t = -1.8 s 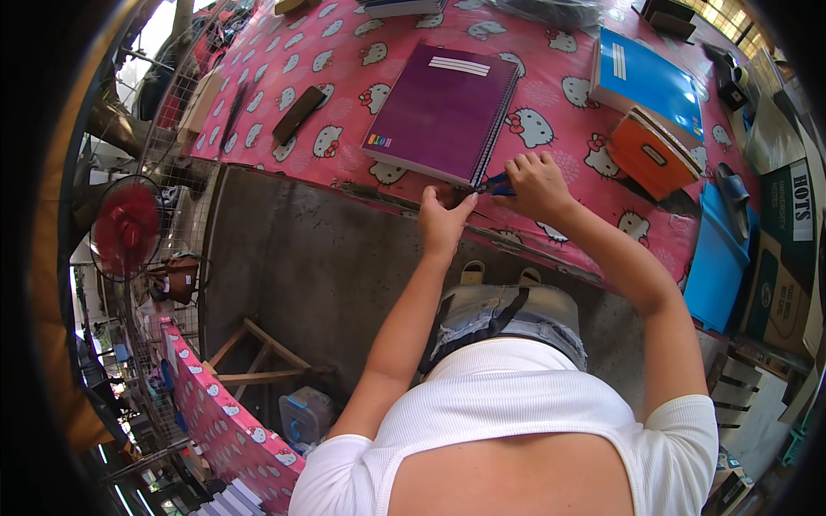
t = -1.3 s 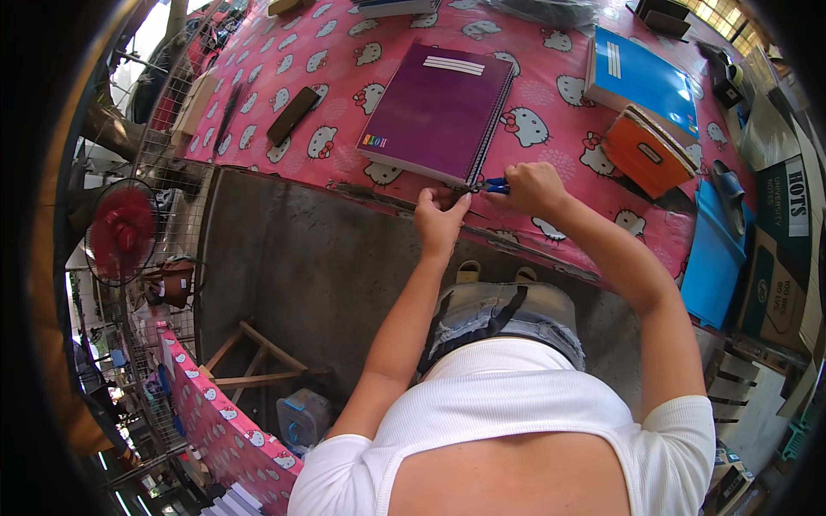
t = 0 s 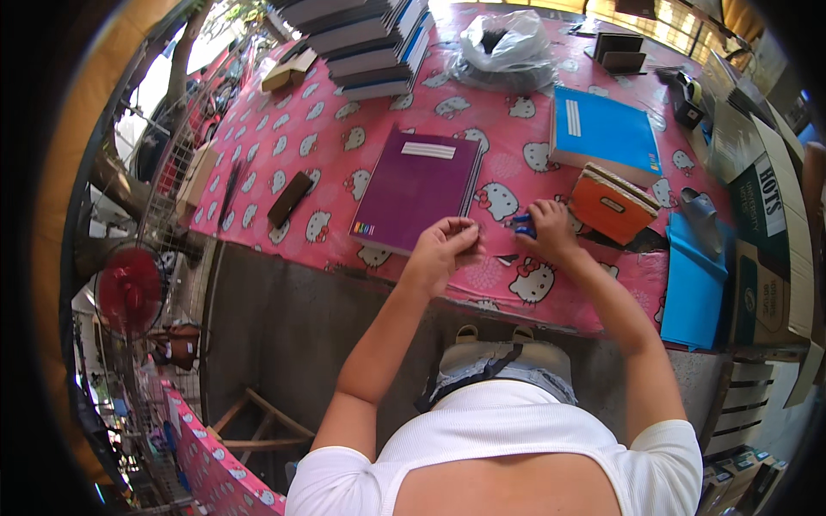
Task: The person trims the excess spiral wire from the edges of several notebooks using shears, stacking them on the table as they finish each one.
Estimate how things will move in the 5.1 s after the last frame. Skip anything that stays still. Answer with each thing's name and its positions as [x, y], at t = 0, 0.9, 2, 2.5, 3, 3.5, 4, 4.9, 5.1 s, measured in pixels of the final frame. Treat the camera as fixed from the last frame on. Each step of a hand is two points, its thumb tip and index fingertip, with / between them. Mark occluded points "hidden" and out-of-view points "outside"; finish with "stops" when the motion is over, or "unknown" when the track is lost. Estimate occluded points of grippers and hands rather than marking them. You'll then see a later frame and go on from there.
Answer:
blue-handled wire shears: [521, 224] [525, 221] [480, 268] [474, 260] stops
left hand: [470, 229]/[470, 226] [478, 67]/[472, 71] [467, 225]/[470, 193] [461, 226]/[468, 194] [458, 233]/[473, 202] [457, 234]/[475, 197] [456, 236]/[474, 200] [458, 236]/[475, 190] [458, 237]/[476, 191]
right hand: [514, 236]/[531, 210] [515, 235]/[528, 209] [468, 260]/[479, 263] [469, 263]/[477, 247] [474, 267]/[474, 245] [479, 269]/[481, 243] [471, 266]/[485, 252] [479, 270]/[490, 254] [483, 270]/[482, 245]

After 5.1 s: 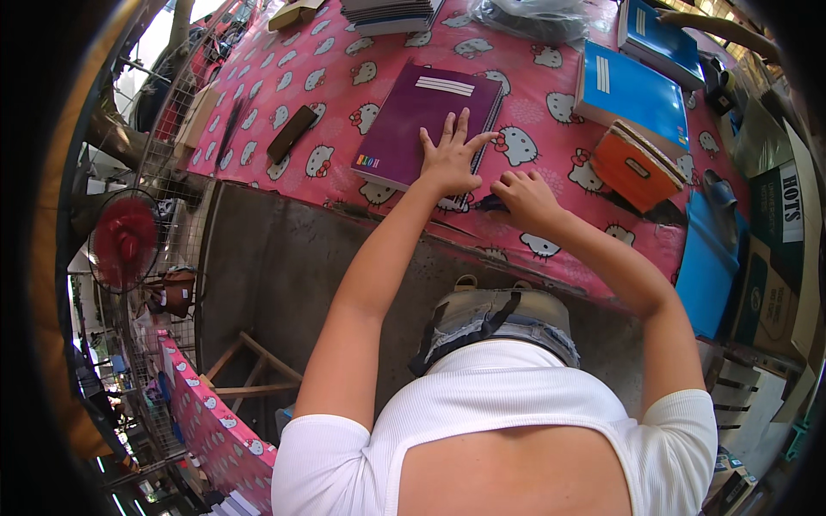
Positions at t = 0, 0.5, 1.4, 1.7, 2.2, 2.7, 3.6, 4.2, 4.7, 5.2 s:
stack of purple spiral notebooks: [427, 126] [427, 126] [427, 126] [427, 126] [427, 126] [440, 135] [454, 112] [446, 121] stops
blue-handled wire shears: [488, 204] [500, 212] [527, 271] [522, 274] [543, 217] [617, 229] [617, 234] [618, 236] [501, 192] [497, 186]
left hand: [471, 179]/[494, 133] [472, 179]/[497, 136] [513, 266]/[519, 224] [510, 257]/[513, 229] [420, 152]/[426, 149] [362, 159]/[386, 165] [408, 171]/[400, 178] [477, 195]/[456, 204] stops
right hand: [494, 217]/[496, 191] [484, 209]/[500, 201] [555, 239]/[495, 270] [549, 250]/[491, 270] [551, 232]/[551, 219] [531, 247]/[546, 217] [531, 67]/[511, 89] [606, 243]/[633, 213] [502, 206]/[508, 184] [494, 200]/[492, 173]

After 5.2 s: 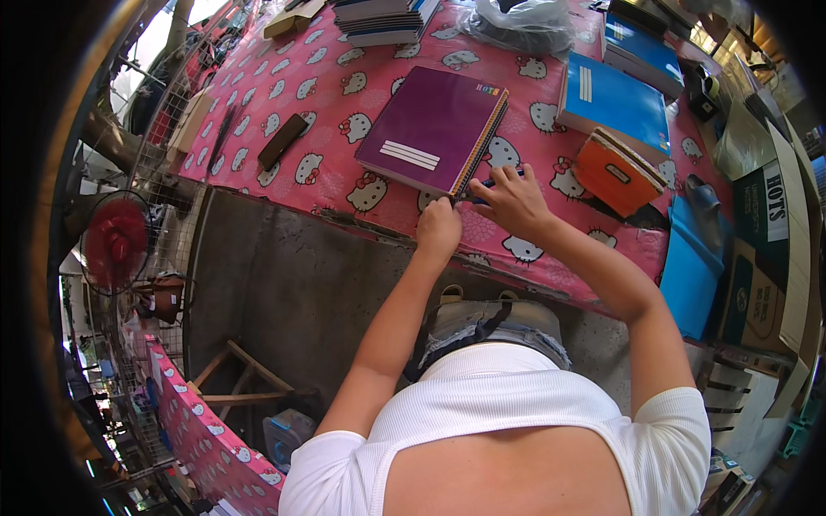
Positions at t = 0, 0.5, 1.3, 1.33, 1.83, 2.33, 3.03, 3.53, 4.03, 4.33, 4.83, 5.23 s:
blue-handled wire shears: [480, 192] [483, 199] [477, 195] [477, 195] [487, 197] [483, 203] [488, 201] [478, 206] [533, 200] [539, 202] [533, 200] [533, 197]
black spiral wire offcuts: hidden hidden [451, 208] [451, 208] [447, 209] [437, 211] [443, 211] [445, 214] [467, 178] [498, 83] hidden hidden
left hand: [459, 203]/[446, 208] [457, 204]/[446, 207] [458, 206]/[449, 205] [458, 205]/[449, 205] [457, 205]/[449, 207] [451, 207]/[443, 210] [453, 207]/[445, 205] [456, 214]/[441, 208] [469, 156]/[478, 160] [500, 64]/[505, 66] [487, 0]/[488, 16] [466, 119]/[457, 102]
right hand: [477, 207]/[476, 181] [477, 215]/[508, 202] [475, 208]/[494, 178] [474, 208]/[494, 178] [481, 210]/[505, 187] [479, 215]/[507, 206] [487, 212]/[507, 192] [481, 224]/[503, 208] [527, 212]/[549, 180] stops

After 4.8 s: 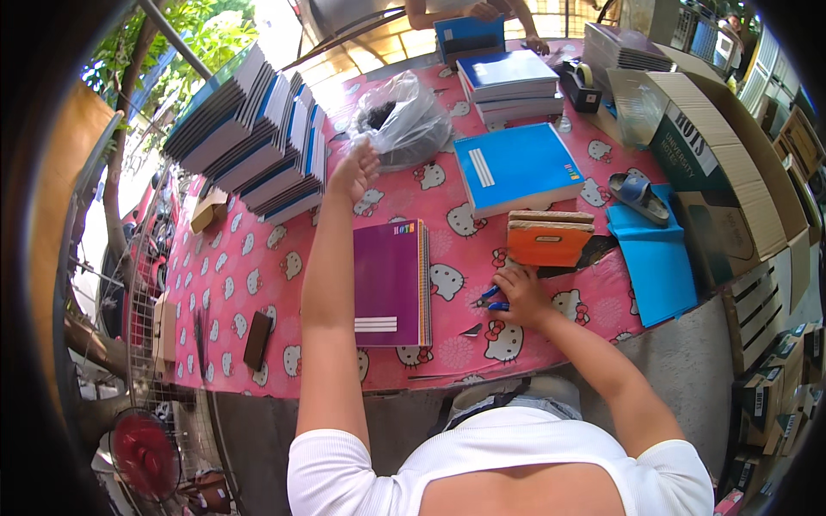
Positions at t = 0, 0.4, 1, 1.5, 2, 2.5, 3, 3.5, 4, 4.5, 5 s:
blue-handled wire shears: [492, 299] [490, 299] [450, 327] [470, 330] [446, 329] [451, 327] [446, 330] [449, 330] [468, 327] [445, 329] [455, 332]
left hand: [364, 137]/[372, 148] [401, 272]/[386, 255] [430, 294]/[422, 271] [435, 299]/[425, 271] [431, 305]/[424, 269] stops
right hand: [493, 312]/[496, 279] [491, 308]/[495, 275] [452, 332]/[447, 311] [442, 330]/[451, 322] [452, 336]/[447, 310] [456, 332]/[452, 308] [453, 335]/[451, 311] [455, 338]/[455, 316] [450, 333]/[460, 319] [457, 334]/[446, 311] [452, 334]/[465, 317]

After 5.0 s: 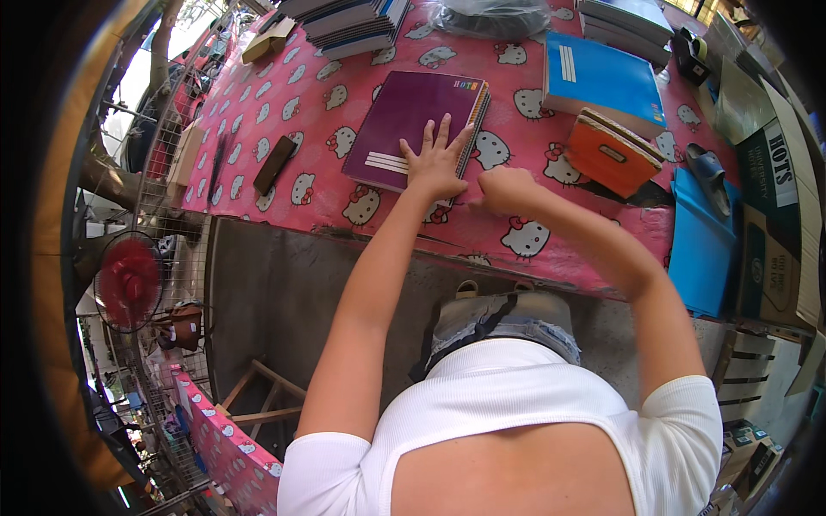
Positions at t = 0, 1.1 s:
blue-handled wire shears: [480, 204] [573, 200]
left hand: [462, 186]/[471, 124] [377, 147]/[389, 152]
right hand: [476, 208]/[495, 197] [463, 149]/[464, 164]

